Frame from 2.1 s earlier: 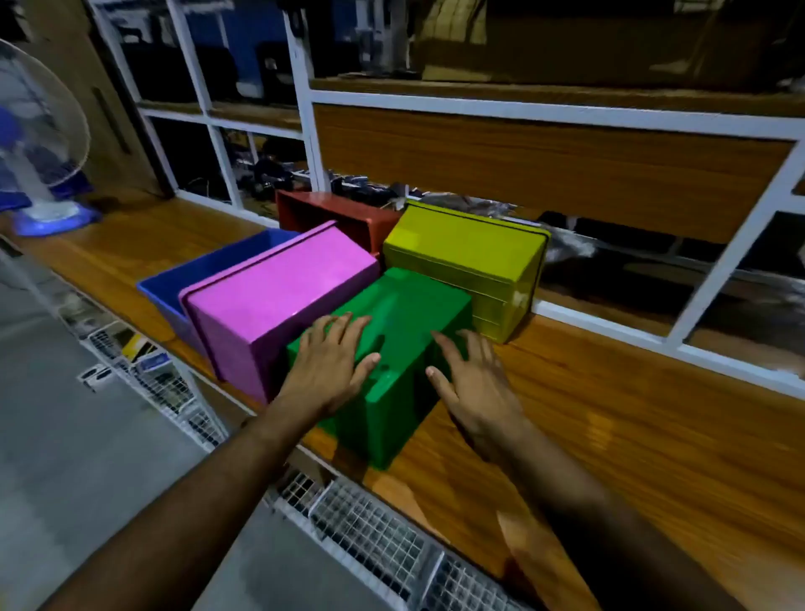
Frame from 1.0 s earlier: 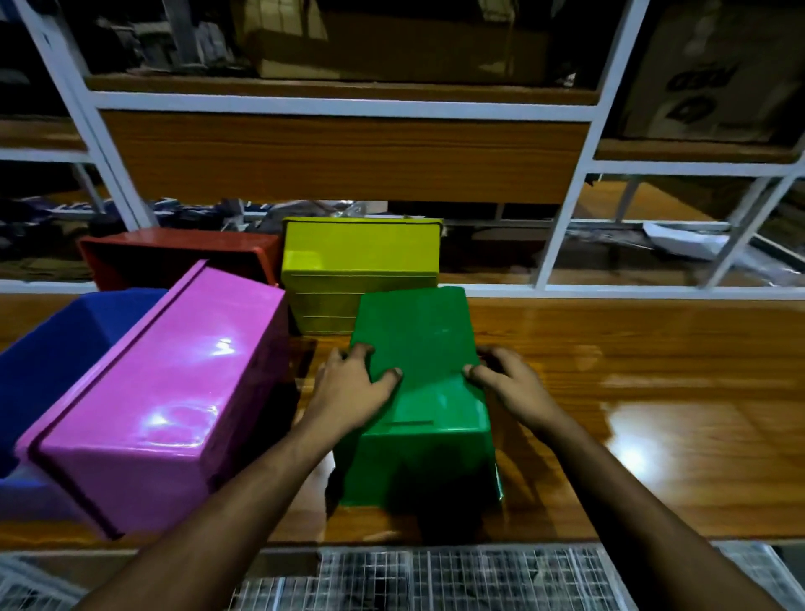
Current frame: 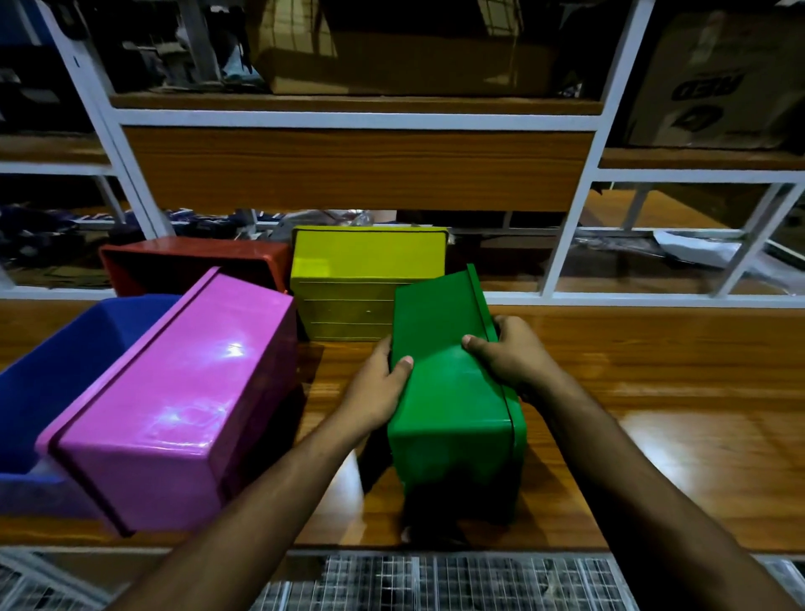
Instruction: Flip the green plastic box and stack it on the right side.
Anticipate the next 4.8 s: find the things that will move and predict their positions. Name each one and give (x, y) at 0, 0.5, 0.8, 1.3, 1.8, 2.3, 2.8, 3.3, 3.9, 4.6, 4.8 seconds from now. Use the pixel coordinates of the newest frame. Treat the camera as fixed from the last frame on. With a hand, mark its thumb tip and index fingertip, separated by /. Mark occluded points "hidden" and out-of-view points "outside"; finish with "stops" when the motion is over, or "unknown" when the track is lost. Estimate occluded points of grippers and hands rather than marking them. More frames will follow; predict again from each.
green plastic box: (453, 391) (428, 387) (430, 401) (427, 408) (424, 468) (424, 445) (427, 405) (477, 428) outside outside outside
left hand: (410, 357)/(411, 334) (387, 322)/(399, 336) (364, 362)/(374, 369) (352, 372)/(340, 349) (426, 369)/(440, 347) (397, 353)/(398, 349) (362, 370)/(360, 356) (400, 392)/(410, 384) outside outside outside
right hand: (458, 340)/(465, 334) (471, 355)/(481, 357) (497, 388)/(496, 345) (487, 377)/(486, 368) (447, 382)/(440, 370) (464, 362)/(459, 328) (499, 368)/(512, 373) (559, 419)/(543, 394) outside outside outside

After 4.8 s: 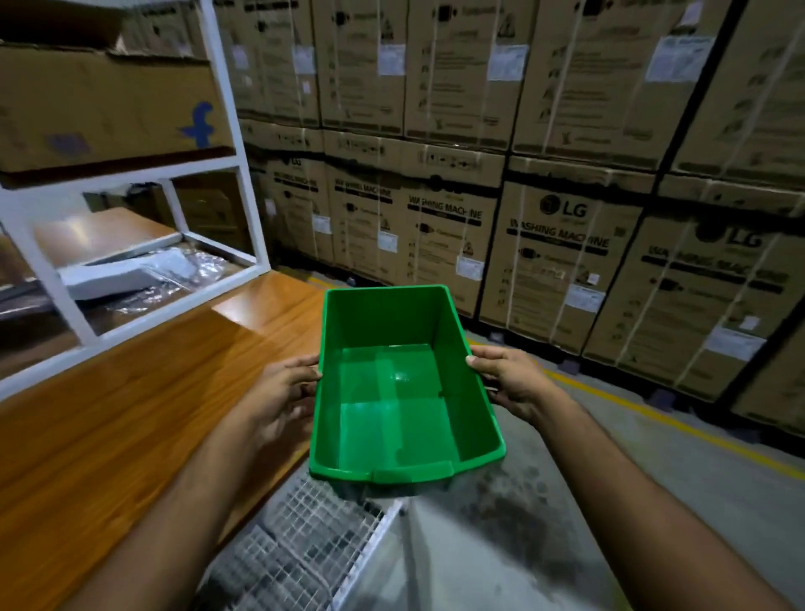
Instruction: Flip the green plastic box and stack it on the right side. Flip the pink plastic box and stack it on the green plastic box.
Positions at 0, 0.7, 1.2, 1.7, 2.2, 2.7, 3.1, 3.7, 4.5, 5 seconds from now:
green plastic box: (398, 388) (352, 309) (346, 311) (347, 313) (344, 312) stops
left hand: (320, 378)/(329, 359) (316, 305)/(317, 289) (319, 304)/(319, 292) (319, 307)/(314, 299) (317, 311)/(310, 304) (312, 302)/(314, 302) (292, 327)/(279, 326) outside unknown
right hand: (467, 362)/(458, 353) (391, 263)/(382, 266) (385, 258)/(379, 266) (389, 270)/(383, 277) (387, 272)/(381, 280) (389, 257)/(380, 263) (360, 268)/(341, 256) (121, 527)/(61, 497) unknown

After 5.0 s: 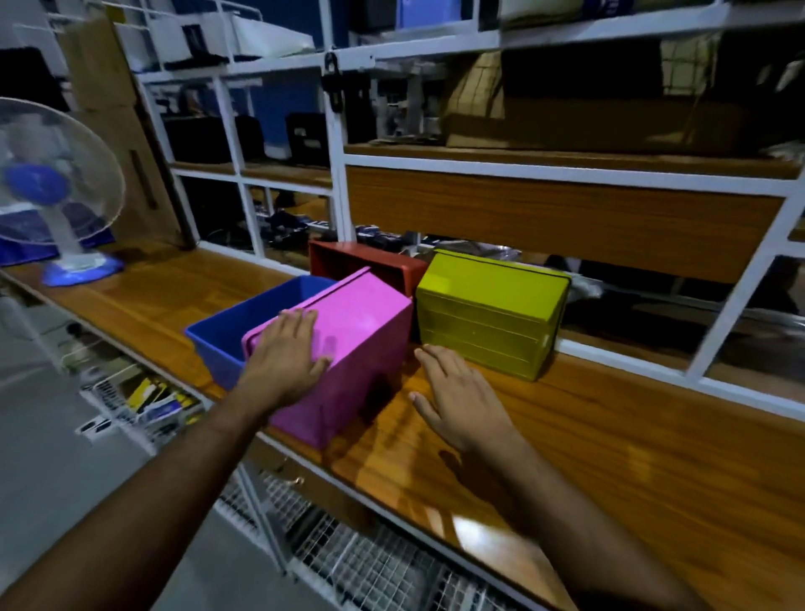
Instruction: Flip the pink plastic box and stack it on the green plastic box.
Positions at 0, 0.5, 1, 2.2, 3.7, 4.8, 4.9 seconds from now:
pink plastic box: (337, 353) (354, 374) (397, 395) (424, 457) (499, 460) hidden hidden
left hand: (328, 354)/(309, 310) (345, 332)/(356, 326) (366, 349)/(360, 333) (438, 371)/(441, 367) (443, 390)/(465, 382) unknown
right hand: (413, 392)/(419, 349) (380, 309)/(384, 319) (441, 386)/(440, 380) (469, 392)/(470, 372) (587, 499)/(593, 466) unknown

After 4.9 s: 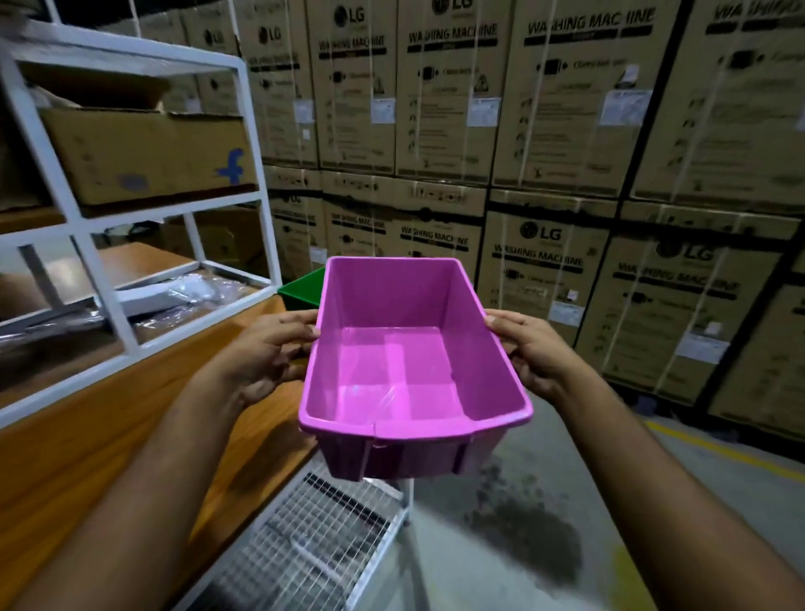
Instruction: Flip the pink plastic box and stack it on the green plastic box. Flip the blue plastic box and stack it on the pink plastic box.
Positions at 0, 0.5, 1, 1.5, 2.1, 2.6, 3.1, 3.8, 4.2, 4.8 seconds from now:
pink plastic box: (405, 365) (375, 282) (360, 272) (366, 267) (361, 293) (361, 303) (361, 288) stops
left hand: (320, 337)/(336, 315) (321, 264)/(327, 248) (327, 260)/(322, 248) (339, 257)/(331, 248) (344, 294)/(338, 284) (340, 305)/(335, 301) (282, 363)/(259, 356) unknown
right hand: (483, 326)/(473, 319) (421, 242)/(414, 240) (393, 230)/(380, 229) (398, 225)/(385, 223) (393, 262)/(383, 260) (391, 272)/(382, 268) (341, 303)/(323, 289) outside unknown

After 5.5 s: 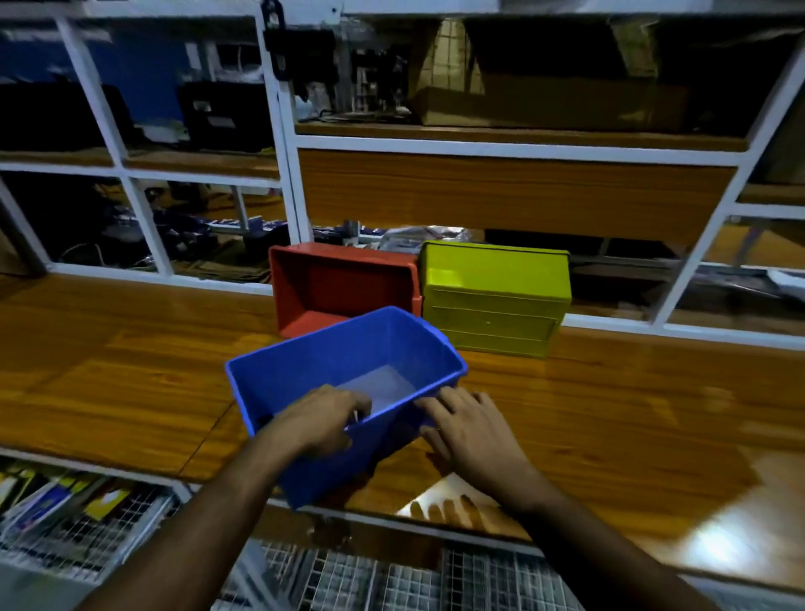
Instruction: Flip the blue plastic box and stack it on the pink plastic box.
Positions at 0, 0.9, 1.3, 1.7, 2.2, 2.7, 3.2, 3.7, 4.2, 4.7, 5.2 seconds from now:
blue plastic box: (342, 397) (499, 426) (477, 449) (493, 452) (795, 533) outside hidden hidden outside outside outside
left hand: (347, 432)/(365, 420) (432, 426)/(430, 406) (401, 415)/(420, 404) (412, 412)/(439, 397) (657, 446)/(686, 422) outside outside outside outside outside outside
right hand: (421, 428)/(416, 399) (441, 463)/(425, 452) (544, 406)/(556, 382) (575, 427)/(558, 414) outside unknown

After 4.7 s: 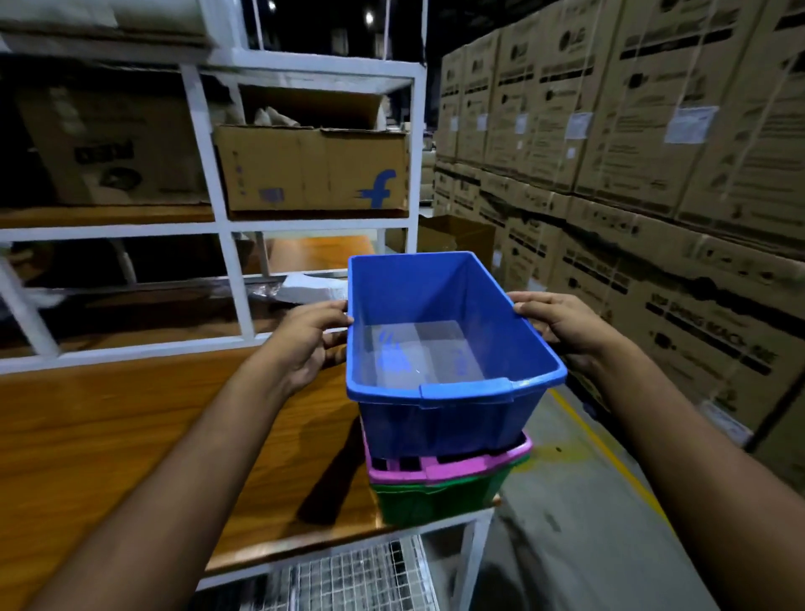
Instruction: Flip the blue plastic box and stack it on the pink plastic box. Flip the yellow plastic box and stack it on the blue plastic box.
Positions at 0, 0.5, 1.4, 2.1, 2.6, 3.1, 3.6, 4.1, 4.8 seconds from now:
blue plastic box: (440, 353) (437, 384) (448, 393) hidden hidden hidden hidden hidden hidden
left hand: (352, 320)/(369, 304) (357, 388)/(359, 371) (226, 462)/(209, 432) outside outside outside outside outside outside
right hand: (519, 311)/(504, 302) (493, 364)/(483, 350) (357, 402)/(353, 375) outside outside outside outside outside outside

